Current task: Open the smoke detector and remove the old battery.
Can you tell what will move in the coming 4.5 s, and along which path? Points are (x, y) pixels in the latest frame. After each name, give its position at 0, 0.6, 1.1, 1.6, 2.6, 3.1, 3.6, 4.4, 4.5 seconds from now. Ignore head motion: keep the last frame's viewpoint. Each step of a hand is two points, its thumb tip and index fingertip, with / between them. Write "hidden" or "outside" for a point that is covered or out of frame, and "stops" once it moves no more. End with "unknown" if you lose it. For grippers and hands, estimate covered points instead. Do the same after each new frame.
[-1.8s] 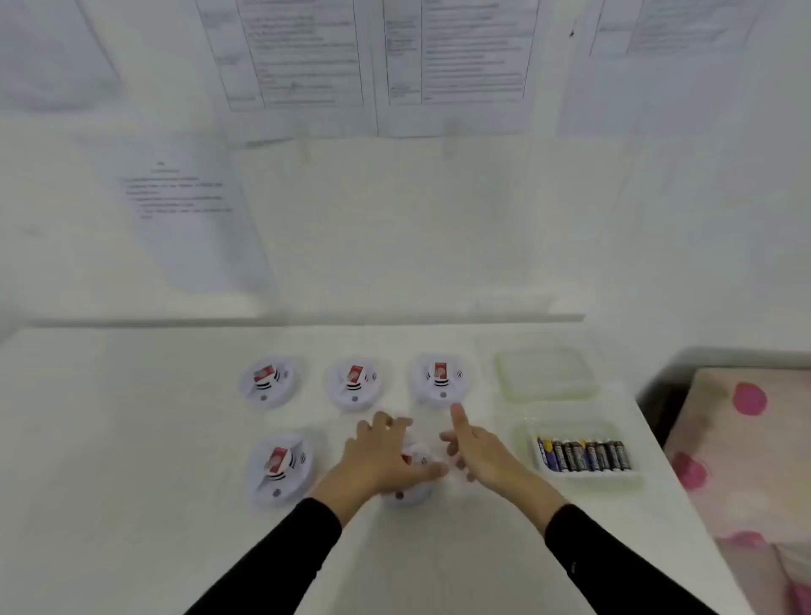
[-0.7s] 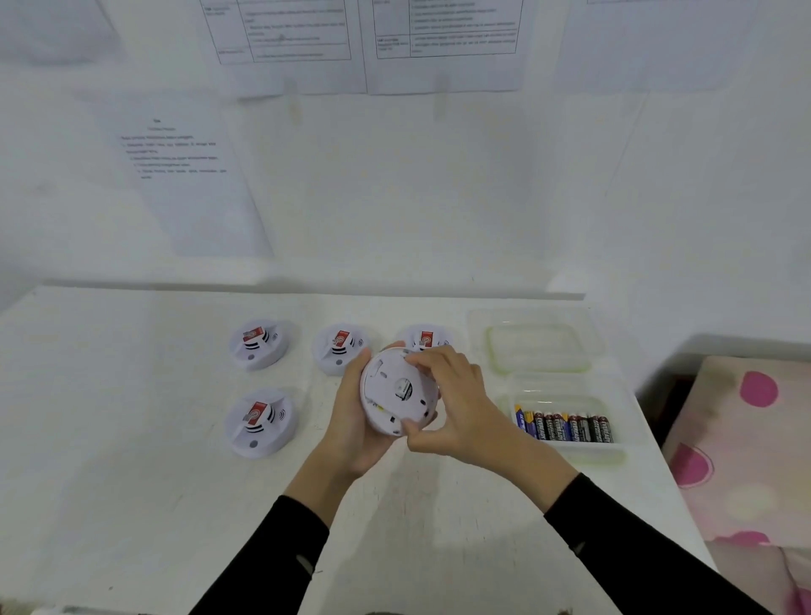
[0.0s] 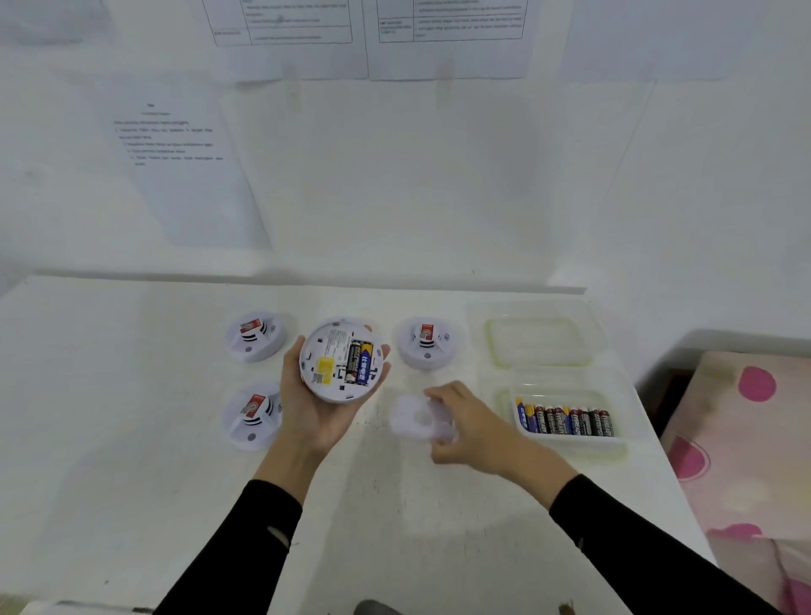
white round smoke detector: (342, 361) (373, 360) (423, 336) (447, 313) (458, 311) (462, 310) (449, 313) (389, 392) (393, 402)
white plastic mounting plate: (419, 417) (436, 426) stops
blue and yellow AA battery: (365, 364) (391, 371) (441, 350) (467, 322) hidden hidden (523, 345) stops
black AA battery: (354, 361) (382, 366) (433, 344) (455, 322) (466, 318) (473, 317) (506, 288) (504, 335) (504, 335)
left hand: (311, 339)/(356, 327) (348, 331)/(394, 332) (392, 304)/(435, 303) (416, 286)/(459, 287) (431, 285)/(473, 293) (439, 284)/(482, 291) (421, 284)/(469, 299) (386, 378)/(380, 377) (391, 387)/(384, 388)
right hand: (429, 444)/(423, 390) (436, 424)/(428, 390) (481, 334)/(456, 338) (479, 308)/(483, 314) (468, 332)/(478, 291) (465, 337)/(484, 290) (520, 277)/(512, 268) (438, 461)/(434, 407) (437, 467)/(433, 413)

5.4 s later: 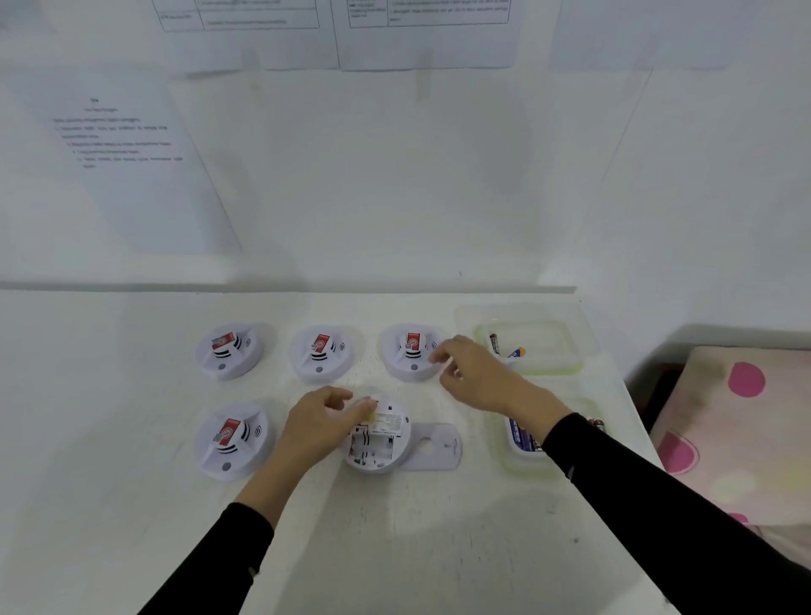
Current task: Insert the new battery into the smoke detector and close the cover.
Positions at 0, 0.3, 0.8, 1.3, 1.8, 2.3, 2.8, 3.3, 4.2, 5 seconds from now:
white round smoke detector: (413, 350) (413, 350) (412, 321) (406, 327) (413, 332) (408, 335) (338, 319) (368, 327) (409, 324) (424, 323)
white plastic mounting plate: hidden hidden (417, 315) (410, 320) (416, 328) (409, 337) (429, 362) (450, 360) stops
blue and yellow AA battery: hidden hidden hidden hidden hidden hidden (359, 317) (390, 330) (431, 327) hidden
blue and yellow AA battery: hidden hidden hidden hidden hidden hidden (347, 313) (378, 325) (422, 323) (438, 321)
left hand: (371, 399)/(353, 394) (430, 347)/(395, 324) (384, 286)/(428, 305) (380, 292)/(426, 298) (391, 295)/(433, 307) (393, 300)/(434, 314) (309, 294)/(358, 296) (341, 300)/(386, 301) (380, 296)/(424, 299) (394, 296)/(442, 301)
right hand: (447, 371)/(432, 358) (436, 352)/(441, 327) (428, 325)/(428, 293) (407, 348)/(407, 296) (421, 364)/(412, 304) (418, 371)/(401, 316) (446, 382)/(435, 346) (435, 315)/(415, 314) (431, 306)/(437, 300) (451, 339)/(440, 298)

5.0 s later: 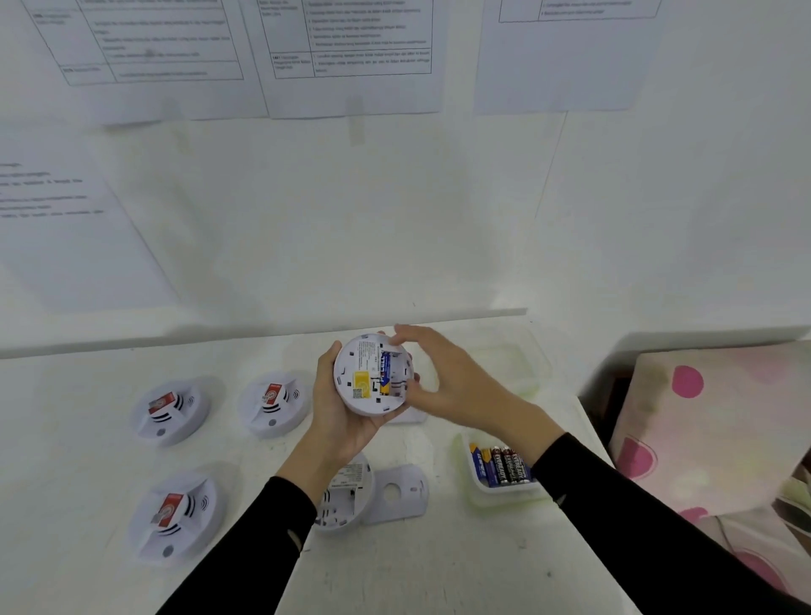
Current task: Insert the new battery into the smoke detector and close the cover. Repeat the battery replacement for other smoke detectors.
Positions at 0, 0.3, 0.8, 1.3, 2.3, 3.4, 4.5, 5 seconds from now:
white round smoke detector: (373, 374) (378, 379) (371, 376) (358, 373) (359, 398) stops
white round smoke detector: (272, 403) (272, 403) (272, 403) (272, 403) (272, 403) (294, 393) (220, 398) (311, 370)
blue and yellow AA battery: (385, 373) (392, 377) (386, 372) (482, 341) hidden (484, 371) stops
red AA battery: hidden hidden hidden hidden hidden hidden (245, 395) (333, 373)
red AA battery: hidden hidden hidden hidden hidden hidden (237, 393) (326, 371)
left hand: (343, 342)/(393, 343) (353, 342)/(399, 345) (341, 343)/(394, 347) (368, 379)/(371, 370) (353, 369)/(339, 363) (258, 367)/(307, 356) (174, 390)/(234, 370) (274, 351)/(320, 335)
right hand: (405, 383)/(390, 341) (400, 400)/(382, 347) (392, 397)/(367, 375) (486, 328)/(482, 325) (421, 351)/(422, 357) (304, 423)/(298, 359) (304, 358)/(284, 355) (363, 356)/(342, 350)

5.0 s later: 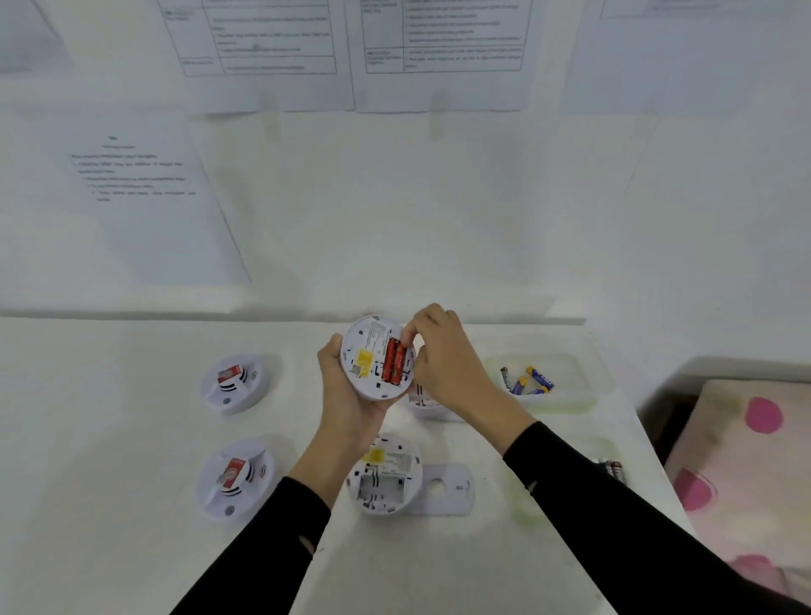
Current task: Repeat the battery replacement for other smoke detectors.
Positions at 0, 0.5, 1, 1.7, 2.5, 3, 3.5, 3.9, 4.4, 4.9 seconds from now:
white round smoke detector: (378, 358) (421, 343) (447, 354) (443, 352) (459, 359) (467, 366) (477, 376) (476, 369) (447, 358) (346, 372)
red AA battery: (399, 363) (445, 350) (470, 358) (556, 383) (564, 385) (564, 385) (564, 385) (564, 385) hidden hidden
red AA battery: (389, 360) (433, 347) (455, 358) (453, 355) (474, 362) (481, 369) (491, 383) (492, 377) (545, 348) (537, 365)
left hand: (342, 335)/(386, 324) (387, 319)/(429, 307) (417, 328)/(461, 327) (413, 330)/(456, 333) (435, 332)/(478, 335) (445, 336)/(486, 345) (454, 343)/(496, 357) (452, 336)/(496, 347) (444, 355)/(456, 346) (336, 367)/(331, 368)
right hand: (425, 349)/(405, 342) (467, 337)/(453, 334) (467, 342)/(475, 339) (558, 379)/(566, 389) (472, 387)/(472, 337) (477, 394)/(475, 335) (484, 405)/(481, 348) (484, 399)/(477, 343) (554, 326)/(552, 327) (501, 356)/(496, 360)

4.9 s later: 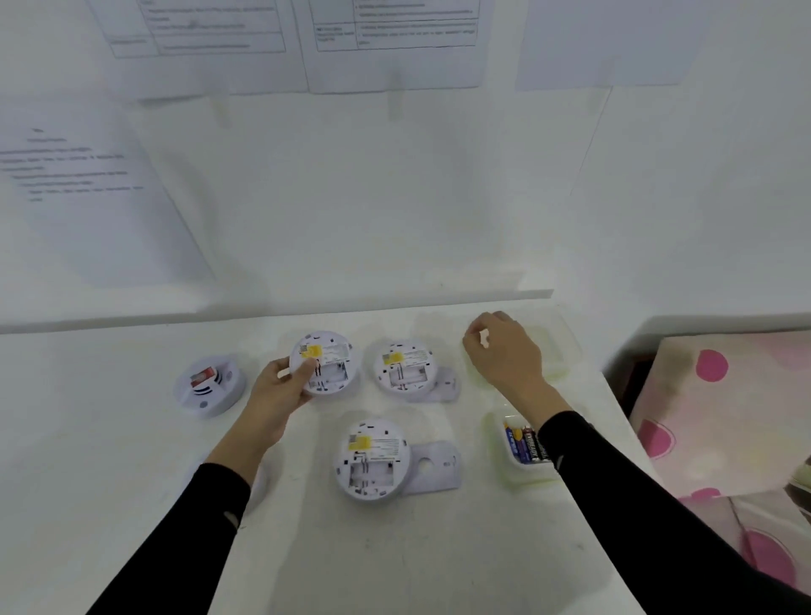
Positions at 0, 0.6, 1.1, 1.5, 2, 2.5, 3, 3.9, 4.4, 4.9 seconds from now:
white round smoke detector: (323, 363) (291, 378) stops
white round smoke detector: (209, 384) (209, 384) (142, 379) (139, 380) (237, 379) (396, 383) (421, 394) (476, 349) (456, 348) (467, 347)
white plastic mounting plate: hidden hidden (152, 375) (145, 377) (258, 374) (446, 489) (452, 512) stops
red AA battery: (509, 338) (503, 354) (503, 354) (503, 354) hidden hidden hidden hidden hidden hidden
black AA battery: hidden hidden hidden hidden hidden (416, 394) (446, 402) (506, 360) (521, 352) hidden
left hand: (312, 359)/(307, 360) (241, 382)/(198, 344) (102, 356)/(164, 354) (94, 349)/(156, 343) (208, 344)/(270, 344) (367, 360)/(407, 358) (392, 380)/(435, 368) (455, 327)/(485, 324) (436, 327)/(463, 322) (446, 323)/(484, 323)
right hand: (474, 333)/(470, 337) (255, 397)/(264, 397) (139, 394)/(157, 355) (119, 416)/(137, 346) (236, 425)/(251, 347) (449, 542)/(450, 466) (483, 467)/(475, 455) (508, 337)/(513, 343) (526, 342)/(522, 342) (489, 371)/(483, 325)

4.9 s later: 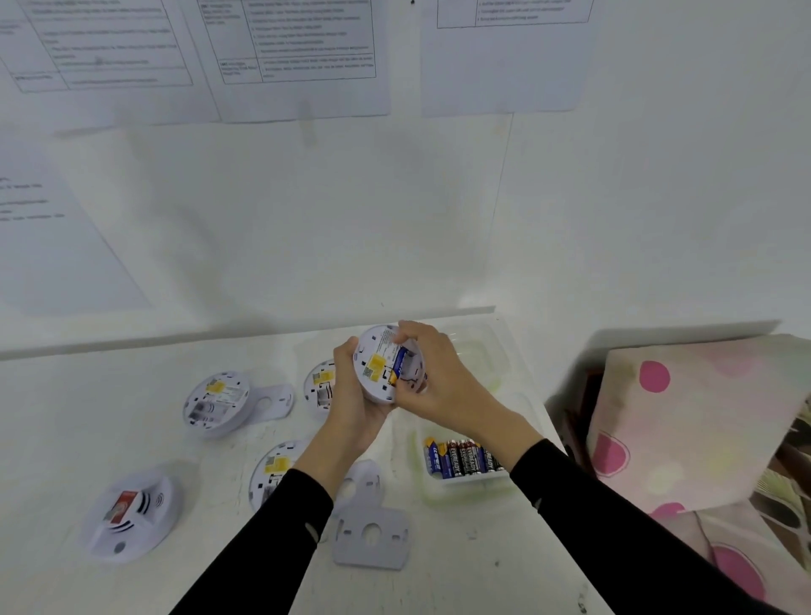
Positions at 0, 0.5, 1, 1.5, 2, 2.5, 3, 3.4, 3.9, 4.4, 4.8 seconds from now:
white round smoke detector: (387, 364) (396, 370) (404, 374) (408, 374) (401, 366) (405, 361) (426, 348) (430, 363) (436, 370) (433, 370) (443, 377)
left hand: (362, 340)/(401, 339) (370, 342)/(409, 344) (380, 342)/(418, 347) (387, 344)/(423, 346) (368, 337)/(403, 322) (366, 333)/(404, 315) (415, 342)/(402, 300) (453, 385)/(427, 305) (449, 382)/(424, 322) (451, 384)/(440, 315) (438, 368)/(465, 368)
right hand: (401, 387)/(394, 340) (413, 379)/(407, 339) (419, 380)/(415, 336) (410, 399)/(409, 337) (411, 392)/(422, 329) (410, 386)/(429, 337) (469, 338)/(419, 332) (470, 332)/(406, 337) (457, 333)/(411, 340) (458, 331)/(411, 343) (466, 334)/(423, 348)

